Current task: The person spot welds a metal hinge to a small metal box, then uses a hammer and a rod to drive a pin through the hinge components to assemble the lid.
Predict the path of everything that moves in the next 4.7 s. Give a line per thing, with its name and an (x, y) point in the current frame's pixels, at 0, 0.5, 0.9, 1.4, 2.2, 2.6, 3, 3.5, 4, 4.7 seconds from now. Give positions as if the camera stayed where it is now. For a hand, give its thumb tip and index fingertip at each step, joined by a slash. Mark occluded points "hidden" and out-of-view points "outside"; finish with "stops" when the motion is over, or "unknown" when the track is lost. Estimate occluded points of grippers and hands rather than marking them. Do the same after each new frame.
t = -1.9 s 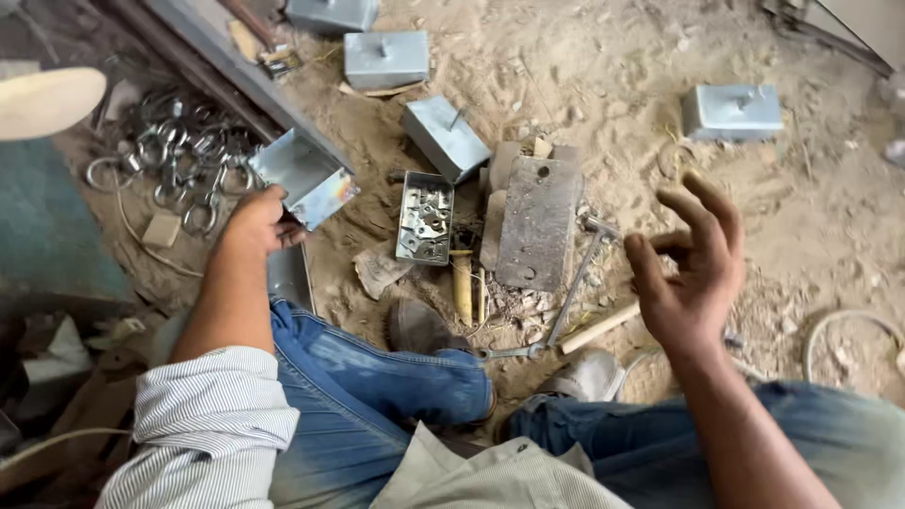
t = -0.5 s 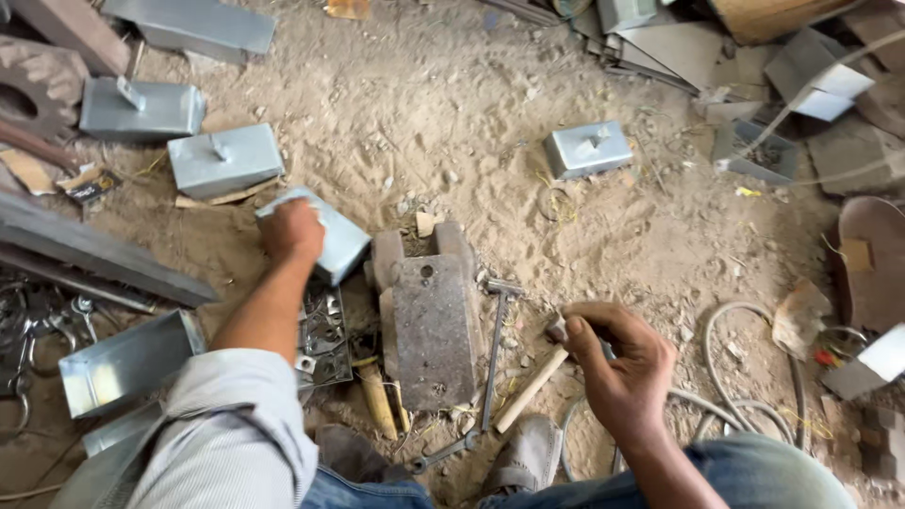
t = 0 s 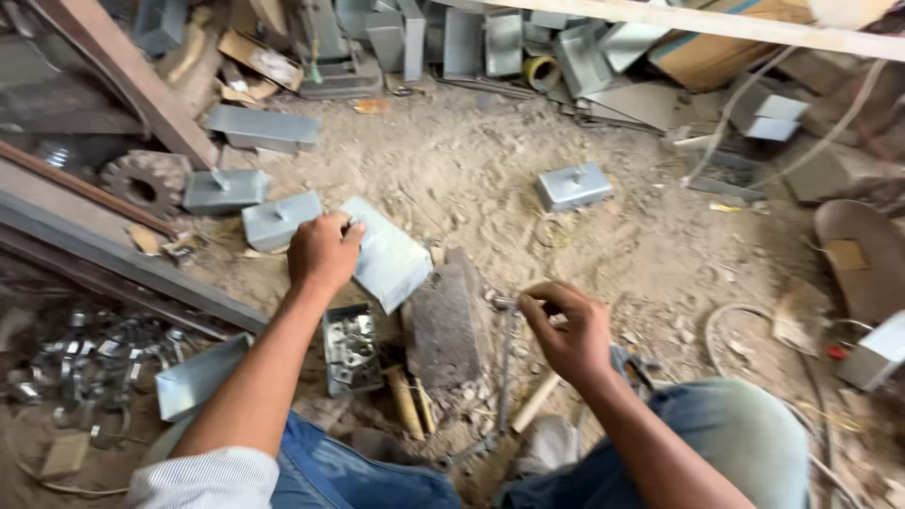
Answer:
galvanized metal box with lug: (382, 253) (424, 287) (431, 286) (431, 286) (428, 285) (426, 279) (414, 280) stops
T-shaped socket wrench: (506, 361) (506, 361) (506, 361) (489, 346) (506, 322) (539, 200) (470, 301) stops
left hand: (365, 232)/(353, 236) (424, 280)/(418, 275) (368, 278)/(361, 267) (372, 246)/(367, 236) (392, 270)/(377, 260) (389, 280)/(365, 277) (385, 281)/(378, 285) (383, 280)/(370, 281) (384, 279)/(377, 285) (387, 277)/(377, 281)
right hand: (526, 300)/(527, 294) (618, 252)/(562, 226) (552, 268)/(529, 271) (493, 344)/(495, 341) (502, 320)/(503, 316) (553, 231)/(536, 248) (493, 311)/(506, 347) (489, 311)/(501, 345) (482, 314)/(498, 346) (481, 317)/(498, 346)

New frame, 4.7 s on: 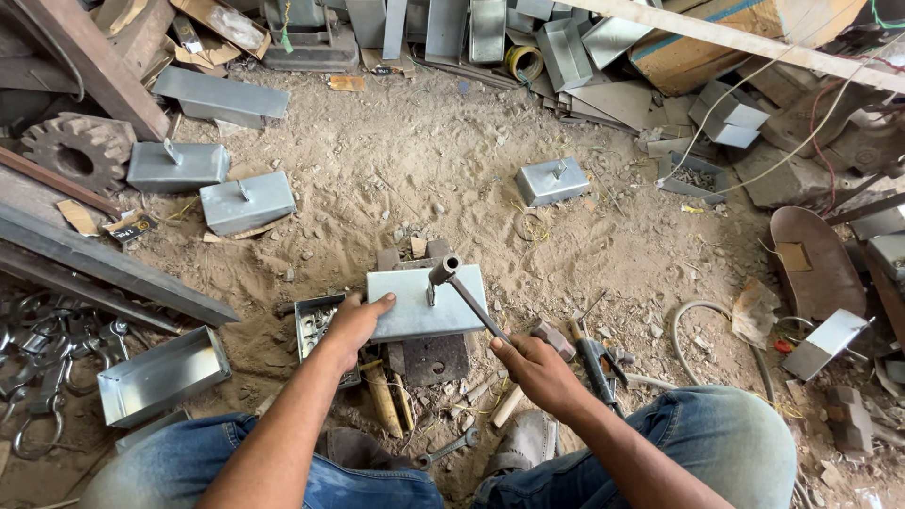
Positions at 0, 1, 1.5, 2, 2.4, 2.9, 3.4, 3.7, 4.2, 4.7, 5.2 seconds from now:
T-shaped socket wrench: (493, 327) (493, 326) (513, 329) (517, 331) (515, 330) (515, 330) (514, 329) (514, 330) (506, 336) stops
left hand: (392, 300)/(379, 303) (391, 300)/(380, 303) (338, 265)/(337, 274) (306, 261)/(323, 267) (311, 259)/(328, 265) (316, 251)/(342, 253) stops
right hand: (495, 343)/(511, 373) (498, 342)/(511, 373) (514, 329)/(520, 359) (513, 326)/(519, 356) (512, 327)/(519, 358) (511, 327)/(517, 357) (511, 327)/(515, 357) (510, 328)/(516, 358) (501, 334)/(505, 359) stops

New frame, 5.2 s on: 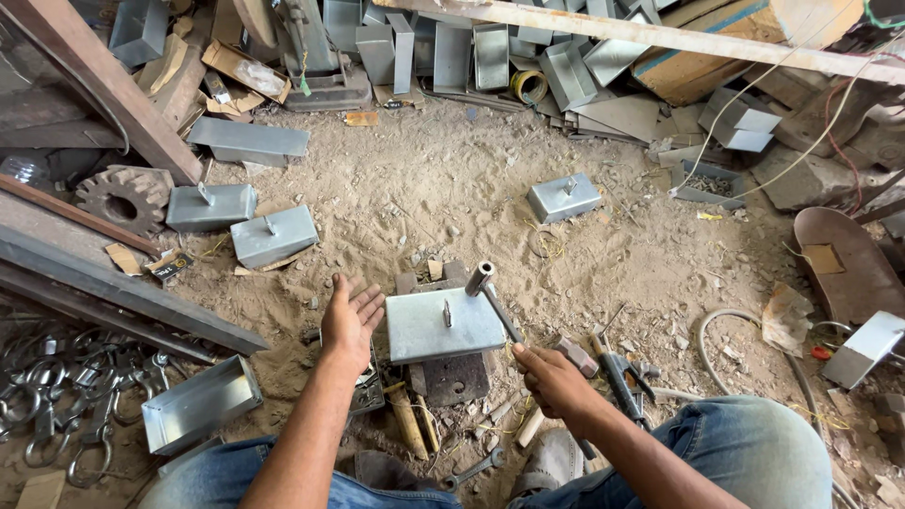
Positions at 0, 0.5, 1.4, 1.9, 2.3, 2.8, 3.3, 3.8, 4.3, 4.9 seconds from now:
T-shaped socket wrench: (523, 349) (520, 349) (521, 352) (504, 357) (538, 350) (549, 342) (595, 368) (571, 338) (515, 347) (534, 333)
left hand: (337, 276)/(363, 278) (352, 284)/(373, 292) (406, 316)/(414, 330) (410, 319)/(412, 332) (410, 320)/(415, 333) (411, 320)/(416, 336) (413, 323)/(416, 334) (412, 324)/(416, 336) (417, 326)/(418, 337) (415, 307)/(419, 320)
right hand: (518, 349)/(524, 375) (516, 352)/(520, 375) (529, 360)/(543, 395) (514, 358)/(532, 392) (541, 356)/(540, 387) (541, 345)/(546, 386) (564, 352)/(561, 381) (565, 349)/(564, 377) (524, 352)/(553, 388) (536, 341)/(555, 380)

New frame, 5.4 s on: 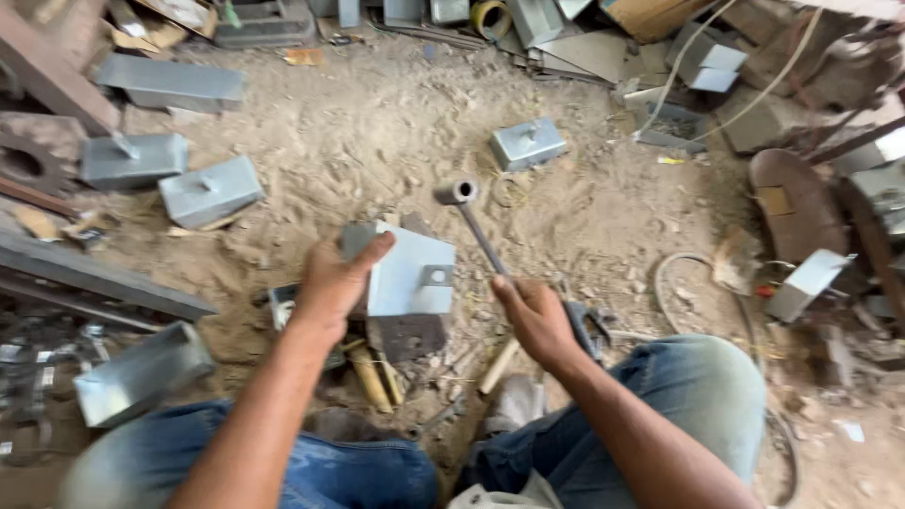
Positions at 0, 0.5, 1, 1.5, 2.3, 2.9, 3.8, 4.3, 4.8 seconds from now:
galvanized metal box with lug: (400, 271) (370, 274) (370, 273) (364, 272) (361, 271) (358, 274) (360, 272) stops
T-shaped socket wrench: (498, 269) (497, 284) (485, 281) (478, 285) (479, 292) stops
left hand: (385, 243)/(372, 240) (340, 232)/(339, 240) (344, 232)/(340, 240) (338, 232)/(338, 240) (333, 234)/(331, 241) (329, 235)/(326, 243) (324, 236)/(323, 244) (329, 232)/(325, 239) (330, 231)/(328, 239)
right hand: (495, 280)/(513, 314) (488, 289)/(504, 322) (479, 292)/(499, 323) (474, 294)/(491, 325) (487, 299)/(510, 336) (487, 310)/(509, 346) (486, 306)/(507, 339) (485, 303)/(498, 330) (484, 304)/(497, 331)

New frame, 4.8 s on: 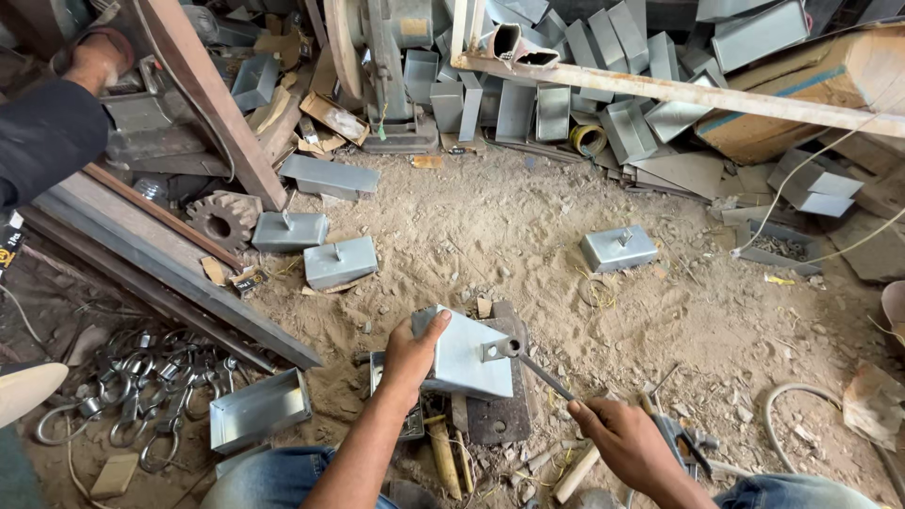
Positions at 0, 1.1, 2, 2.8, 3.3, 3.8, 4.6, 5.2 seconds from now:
T-shaped socket wrench: (568, 397) (564, 402) (553, 407) (559, 401) (560, 398) (564, 396) (559, 394) (566, 397)

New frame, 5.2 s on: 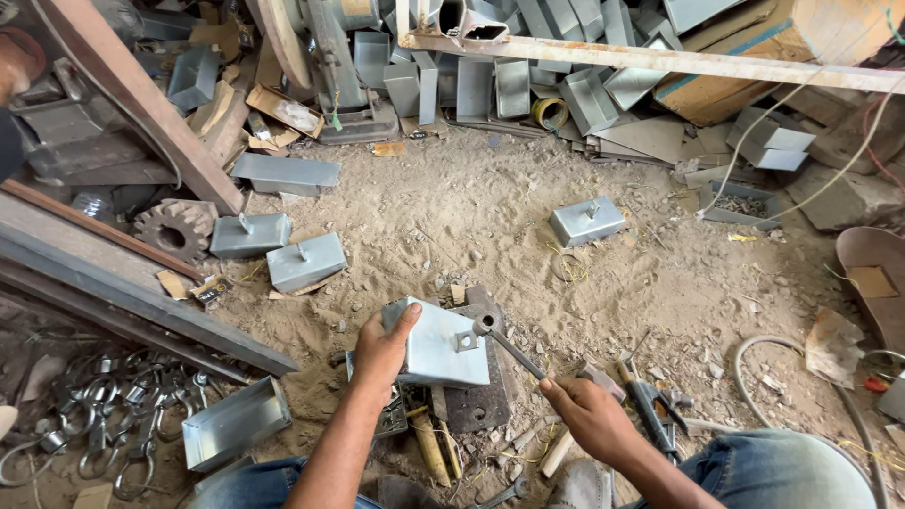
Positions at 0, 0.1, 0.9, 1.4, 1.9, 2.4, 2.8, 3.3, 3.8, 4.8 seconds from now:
T-shaped socket wrench: (540, 376) (536, 375) (543, 361) (527, 370) (530, 368) (551, 366) (554, 360) (583, 434) (543, 379) (529, 342)
right hand: (543, 385)/(561, 420) (542, 383)/(560, 415) (548, 371)/(555, 405) (528, 376)/(540, 404) (535, 374)/(543, 401) (554, 370)/(559, 400) (557, 367)/(562, 399) (585, 419)/(571, 412) (536, 380)/(537, 394) (474, 355)/(475, 357)

